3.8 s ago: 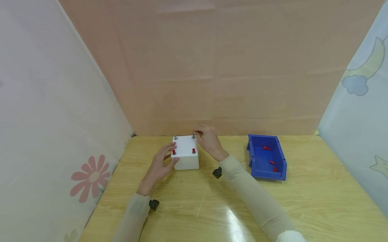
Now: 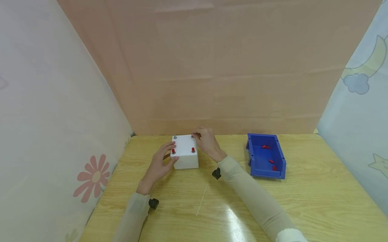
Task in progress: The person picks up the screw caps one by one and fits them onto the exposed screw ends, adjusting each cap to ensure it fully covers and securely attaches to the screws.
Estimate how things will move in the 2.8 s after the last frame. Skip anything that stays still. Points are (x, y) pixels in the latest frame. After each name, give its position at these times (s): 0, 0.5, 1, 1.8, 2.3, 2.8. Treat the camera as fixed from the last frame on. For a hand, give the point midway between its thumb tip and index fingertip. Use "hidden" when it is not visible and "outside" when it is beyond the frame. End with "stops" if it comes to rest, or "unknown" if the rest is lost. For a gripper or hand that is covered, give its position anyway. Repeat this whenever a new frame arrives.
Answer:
right hand: (194, 135) (198, 135) (203, 137) (215, 143) (222, 147) (230, 149)

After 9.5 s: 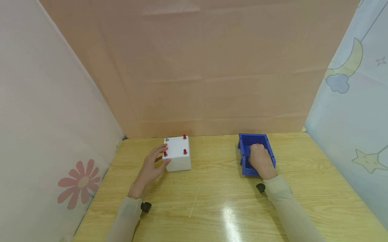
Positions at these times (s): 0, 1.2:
right hand: (257, 157) (254, 149)

